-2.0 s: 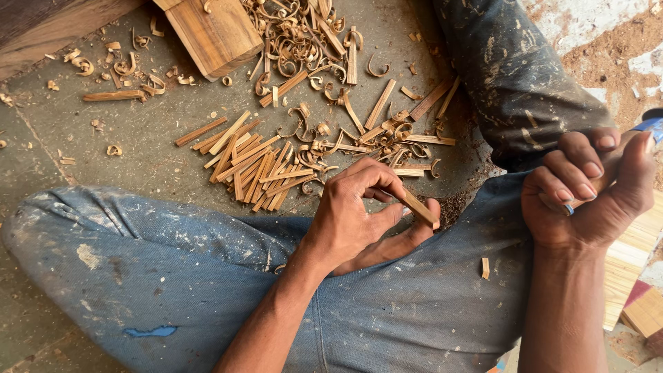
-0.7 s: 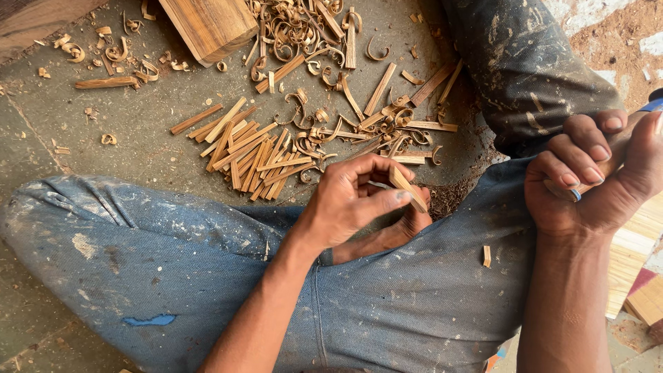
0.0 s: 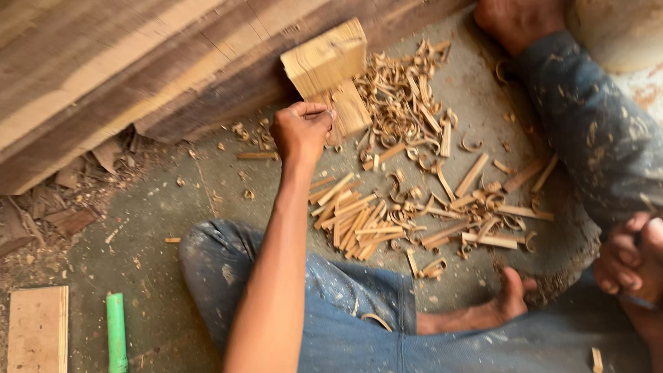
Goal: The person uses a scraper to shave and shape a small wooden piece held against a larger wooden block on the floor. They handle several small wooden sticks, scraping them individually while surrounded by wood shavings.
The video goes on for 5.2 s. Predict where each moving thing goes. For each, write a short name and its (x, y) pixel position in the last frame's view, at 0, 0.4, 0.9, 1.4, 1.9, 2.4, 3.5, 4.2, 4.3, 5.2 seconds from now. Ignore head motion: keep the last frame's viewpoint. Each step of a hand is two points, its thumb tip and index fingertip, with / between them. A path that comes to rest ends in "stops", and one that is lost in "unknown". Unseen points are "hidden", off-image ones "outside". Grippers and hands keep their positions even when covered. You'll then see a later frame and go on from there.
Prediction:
scraper with wooden handle and blue collar: (651, 230) (620, 197) (453, 238) (440, 232) (445, 222) (436, 232) (357, 206) (350, 203) (355, 201) (356, 191)
small wooden stick: (334, 116) (315, 110) (307, 111) (305, 116) (308, 113) (307, 112) (300, 114) (257, 97) stops
left hand: (334, 114)/(327, 111) (315, 103)/(312, 102) (327, 105)/(316, 108) (327, 115)/(320, 114) (331, 114)/(324, 121) (332, 116)/(322, 125) (323, 112)/(316, 117) (351, 206)/(331, 158) stops
right hand: (655, 226)/(632, 230) (588, 230)/(580, 235) (434, 271)/(437, 257) (434, 272)/(433, 263) (437, 255)/(427, 248) (419, 271)/(423, 249) (358, 216)/(362, 234) (364, 218)/(368, 232) (364, 212)/(369, 233) (367, 203)/(367, 228)

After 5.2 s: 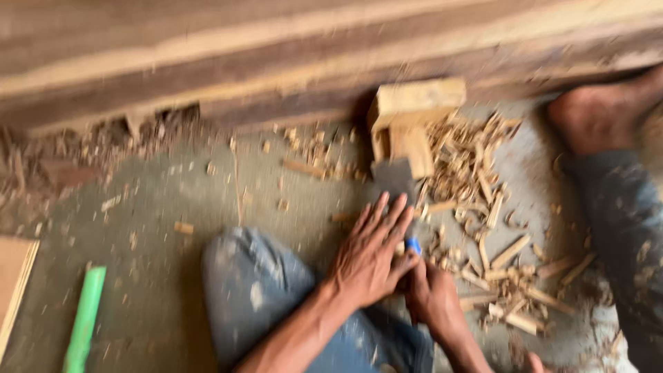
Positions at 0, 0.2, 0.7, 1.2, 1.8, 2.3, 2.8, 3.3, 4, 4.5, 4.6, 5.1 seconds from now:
scraper with wooden handle and blue collar: (412, 245) (409, 239) (410, 237) (415, 228) (413, 212) (499, 287) (510, 286) (492, 287) (415, 263) (417, 249) (420, 250) (419, 222)
small wooden stick: (390, 143) (390, 143) (390, 143) (390, 143) (398, 150) (404, 154) (396, 156) (396, 148) (393, 142) (398, 134) stops
left hand: (414, 262)/(404, 210) (418, 255)/(404, 206) (424, 256)/(413, 207) (421, 234)/(409, 190) (420, 210)/(412, 166) (397, 173)/(390, 162) (391, 155)/(387, 151) (388, 147)/(382, 147) (386, 144)/(374, 148) (409, 248)/(402, 210) (416, 244)/(410, 198) (414, 234)/(409, 186)
right hand: (416, 259)/(404, 281) (417, 254)/(407, 276) (412, 260)/(404, 282) (421, 238)/(412, 273) (417, 218)/(407, 249) (505, 306)/(478, 321) (516, 301)/(485, 315) (494, 300)/(473, 322) (420, 272)/(409, 301) (418, 262)/(417, 298) (416, 262)/(414, 297) (423, 233)/(417, 270)

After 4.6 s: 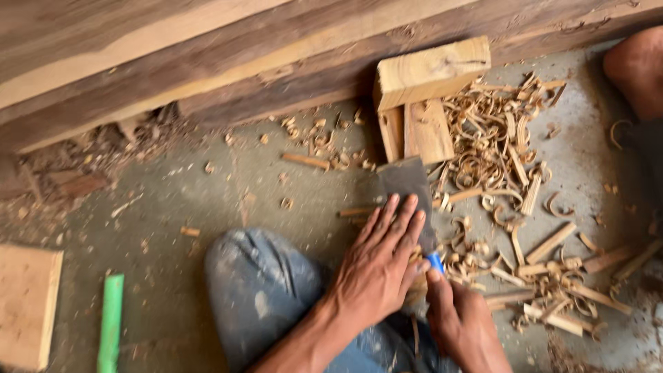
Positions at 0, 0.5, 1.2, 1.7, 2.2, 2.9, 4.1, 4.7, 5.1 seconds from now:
scraper with wooden handle and blue collar: (434, 262) (433, 230) (424, 223) (546, 303) (551, 306) (559, 303) (502, 306) (450, 285) (428, 273)
small wooden stick: (402, 131) (402, 131) (408, 136) (412, 140) (338, 161) (474, 168) (398, 139) (404, 135) (402, 134)
left hand: (427, 261)/(420, 206) (426, 244)/(420, 189) (434, 220)/(421, 162) (413, 155)/(398, 155) (348, 163)/(345, 154) (471, 171)/(468, 161) (401, 136)/(396, 134) (405, 132)/(396, 137) (406, 130)/(396, 137)
right hand: (431, 272)/(430, 308) (437, 243)/(432, 282) (427, 218)/(417, 255) (552, 315)/(516, 337) (559, 316)/(520, 339) (569, 322)/(527, 335) (502, 317)/(481, 345) (454, 301)/(438, 328) (432, 284)/(420, 315)

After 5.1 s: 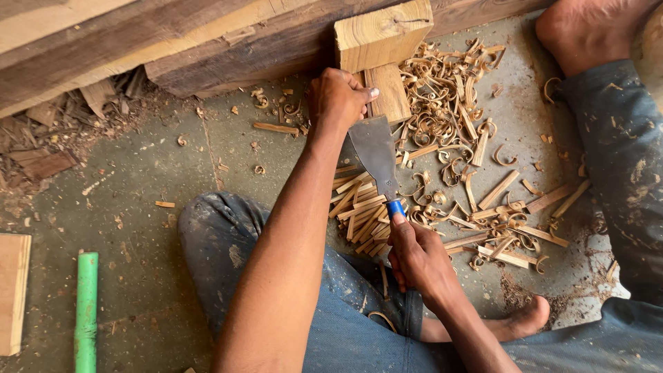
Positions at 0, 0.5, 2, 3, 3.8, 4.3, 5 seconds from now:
scraper with wooden handle and blue collar: (395, 208) (393, 205) (395, 166) (418, 167) (460, 221) (418, 222) (403, 200)
left hand: (369, 90)/(361, 98) (379, 132)/(370, 132) (400, 175)/(384, 129) (342, 120)/(338, 112) (382, 102)/(363, 107) (382, 182)/(375, 153) (390, 197)/(395, 167)
right hand: (398, 216)/(390, 248) (396, 213)/(390, 247) (403, 180)/(402, 221) (427, 175)/(409, 204) (447, 233)/(447, 257) (422, 233)/(411, 257) (407, 210)/(403, 241)

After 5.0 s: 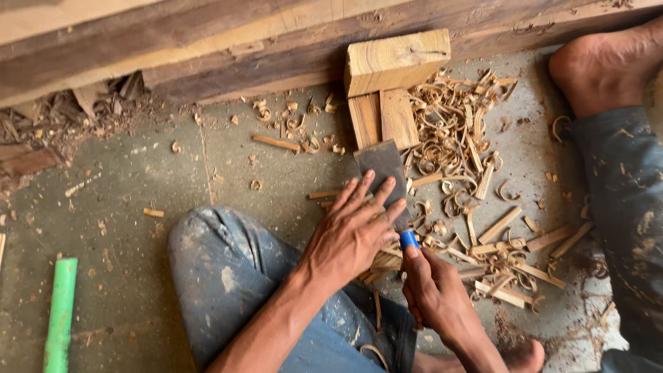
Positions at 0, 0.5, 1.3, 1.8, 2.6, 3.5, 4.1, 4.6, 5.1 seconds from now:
scraper with wooden handle and blue collar: (408, 239) (405, 194) (560, 302) (551, 308) outside outside outside outside outside
small wooden stick: (380, 116) (389, 138) (403, 174) (376, 265) hidden hidden hidden hidden hidden
small wooden stick: (539, 275) (539, 275) (539, 275) (539, 275) (539, 275) (578, 321) (555, 346) (553, 342) hidden
left hand: (395, 235)/(402, 204) (390, 195)/(399, 163) (402, 173)/(402, 157) (375, 267)/(380, 220) (407, 263)/(416, 236) (582, 324)/(580, 313) (564, 353)/(558, 331) (554, 360)/(560, 317) outside/(604, 354)
right hand: (411, 250)/(404, 280) (406, 200)/(400, 232) (554, 330)/(529, 328) (547, 330)/(520, 330) outside outside outside outside outside

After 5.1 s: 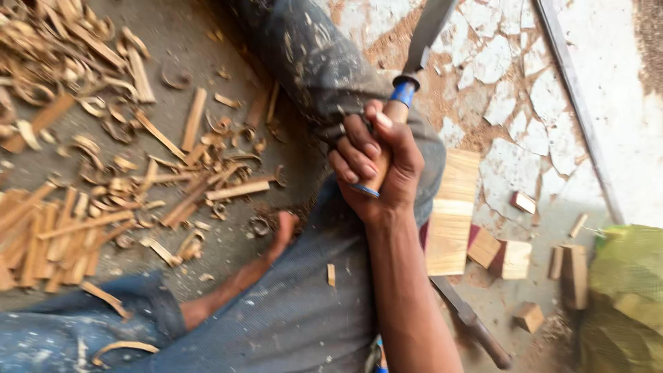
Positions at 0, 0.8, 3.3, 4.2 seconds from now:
scraper with wooden handle and blue collar: (402, 94) (391, 67) (391, 170) (380, 100)
left hand: (236, 251)/(250, 199) (193, 252)/(196, 192) outside outside
right hand: (384, 116)/(374, 113) (372, 86)/(362, 91) (395, 134)/(392, 144) (365, 131)/(359, 132)

